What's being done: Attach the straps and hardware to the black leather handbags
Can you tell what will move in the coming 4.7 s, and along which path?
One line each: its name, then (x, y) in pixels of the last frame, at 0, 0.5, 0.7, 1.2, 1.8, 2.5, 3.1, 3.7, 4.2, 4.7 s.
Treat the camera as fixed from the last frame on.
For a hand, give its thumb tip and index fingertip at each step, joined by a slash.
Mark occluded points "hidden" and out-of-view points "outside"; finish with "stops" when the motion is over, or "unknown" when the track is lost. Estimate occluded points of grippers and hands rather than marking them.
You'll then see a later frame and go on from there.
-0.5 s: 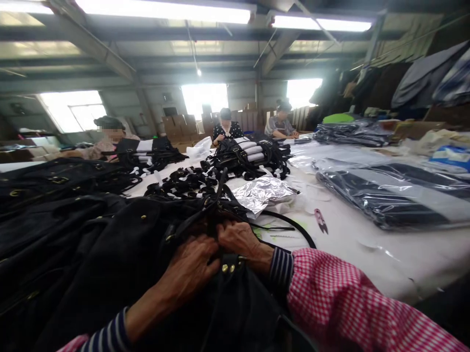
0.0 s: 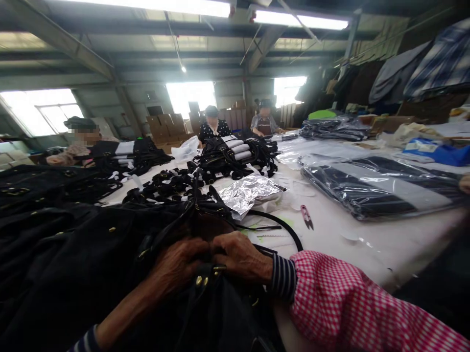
black leather handbag with tan lining: (213, 293) (211, 294) (211, 297) (214, 299) (203, 301) (207, 301) (206, 305) (211, 313) (214, 309) (219, 289)
small light green tag: hidden hidden (287, 216) (296, 211) (210, 239) hidden hidden hidden hidden hidden
left hand: (201, 262)/(206, 264) (205, 262)/(211, 272) (205, 264)/(210, 272) (190, 265)/(195, 270) (194, 272)/(210, 254) (201, 268)/(211, 259) (209, 270)/(202, 275) (197, 345)/(196, 310) outside/(199, 299) (204, 236)/(206, 238)
right hand: (215, 260)/(214, 260) (255, 223)/(253, 227) (287, 217)/(288, 218) (295, 215)/(297, 215) (212, 237)/(213, 240) (213, 250)/(219, 254) (205, 244)/(210, 248) (208, 251)/(211, 255) (216, 268)/(215, 263) (221, 254)/(216, 259)

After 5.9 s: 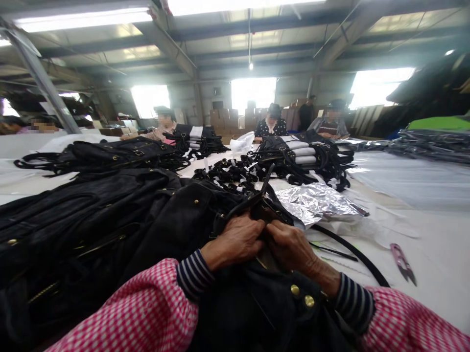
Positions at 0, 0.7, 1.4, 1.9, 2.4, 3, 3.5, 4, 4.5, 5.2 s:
black leather handbag with tan lining: (268, 293) (266, 244) (262, 249) (265, 285) (264, 300) (263, 299) (264, 292) (264, 291) (263, 291) (262, 297)
folded black strap with white band: hidden hidden (245, 175) (269, 166) (284, 218) stops
left hand: (258, 241)/(258, 238) (267, 235)/(263, 240) (259, 239)/(262, 240) (257, 234)/(259, 240) (260, 234)/(259, 236) stops
right hand: (271, 237)/(270, 241) (256, 174)/(255, 177) (239, 179)/(241, 181) (280, 164)/(280, 159) (345, 243)/(328, 237) (363, 258)/(356, 259) (368, 265)/(355, 266) (368, 237)/(372, 241) (400, 280)/(403, 284) (386, 257)/(388, 263)

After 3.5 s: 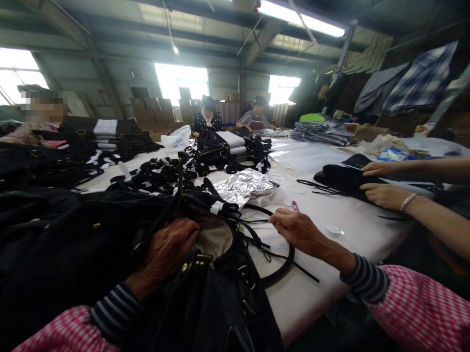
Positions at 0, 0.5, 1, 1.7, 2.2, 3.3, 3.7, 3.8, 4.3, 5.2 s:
black leather handbag with tan lining: (206, 284) (206, 282) (204, 283) (205, 289) (201, 300) (205, 292) (202, 291) (203, 289) (199, 286) (210, 283)
thin string loop fastener with green tip: hidden hidden hidden hidden hidden (247, 241) (241, 224) (225, 223) (199, 232) hidden
left hand: (196, 231)/(199, 233) (195, 230)/(197, 237) (196, 231)/(198, 234) (197, 231)/(198, 232) (198, 232)/(198, 233) (195, 227)/(194, 232) (188, 226)/(189, 233) (186, 226)/(187, 232) (183, 225)/(181, 232) (190, 231)/(198, 228)
right hand: (277, 223)/(271, 227) (280, 203)/(283, 205) (295, 225)/(297, 227) (289, 213)/(290, 216) (284, 246)/(290, 253) (263, 247)/(253, 253) (247, 225)/(248, 228) (229, 223)/(231, 226) (204, 229)/(209, 234) (210, 229)/(211, 229)

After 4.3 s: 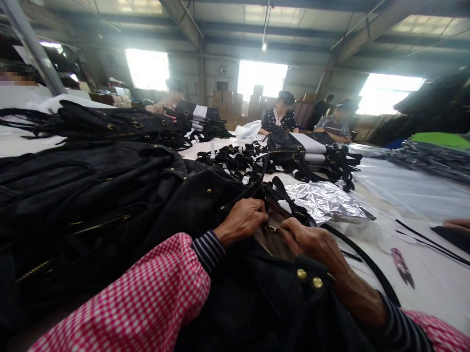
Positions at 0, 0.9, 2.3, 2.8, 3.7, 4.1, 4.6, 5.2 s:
thin string loop fastener with green tip: (276, 230) hidden (276, 228) (282, 220) (284, 217) (280, 219) (279, 221) (279, 223)
left hand: (264, 216)/(261, 222) (265, 224)/(270, 224) (269, 225)/(268, 227) (284, 214)/(277, 215) (286, 222)/(286, 224) (281, 223)/(283, 227) (279, 224)/(282, 229) (282, 227)/(278, 233)
right hand: (285, 231)/(286, 237) (282, 231)/(281, 230) (280, 228)/(281, 229) (290, 217)/(287, 219) (288, 215)/(285, 217) (283, 217)/(281, 222) (280, 218)/(281, 223) (281, 223)/(282, 227)

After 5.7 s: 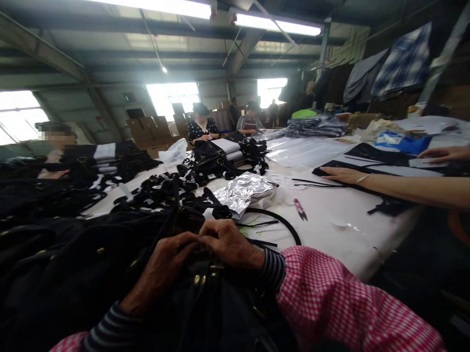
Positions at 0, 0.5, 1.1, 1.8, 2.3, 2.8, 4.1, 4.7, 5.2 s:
black leather handbag with tan lining: (209, 298) (214, 306) (213, 310) (212, 301) (212, 285) (216, 266) (211, 261) (222, 274) (219, 293)
folded black strap with white band: (214, 213) (225, 214) (212, 204) hidden hidden hidden hidden hidden hidden
left hand: (201, 243)/(204, 246) (166, 310)/(205, 286) (187, 288)/(197, 298) (214, 228)/(213, 241) (198, 232)/(220, 220) (201, 216)/(202, 226) (203, 180)/(198, 188) (196, 191)/(192, 197) (201, 198)/(195, 198)
right hand: (201, 238)/(202, 242) (240, 230)/(223, 222) (219, 213)/(220, 213) (201, 230)/(205, 229) (210, 243)/(209, 245) unknown

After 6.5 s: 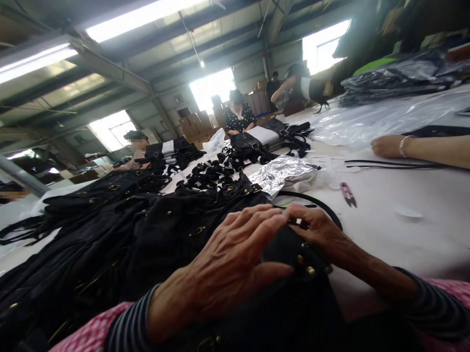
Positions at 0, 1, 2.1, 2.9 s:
black leather handbag with tan lining: (253, 279) (261, 270) (243, 276) (240, 267)
left hand: (283, 270)/(288, 226) (258, 301)/(272, 319) (225, 293)/(238, 292) (245, 310)/(259, 307)
right hand: (283, 225)/(281, 228) (295, 274)/(283, 274) (261, 256)/(251, 258) (280, 244)/(287, 259)

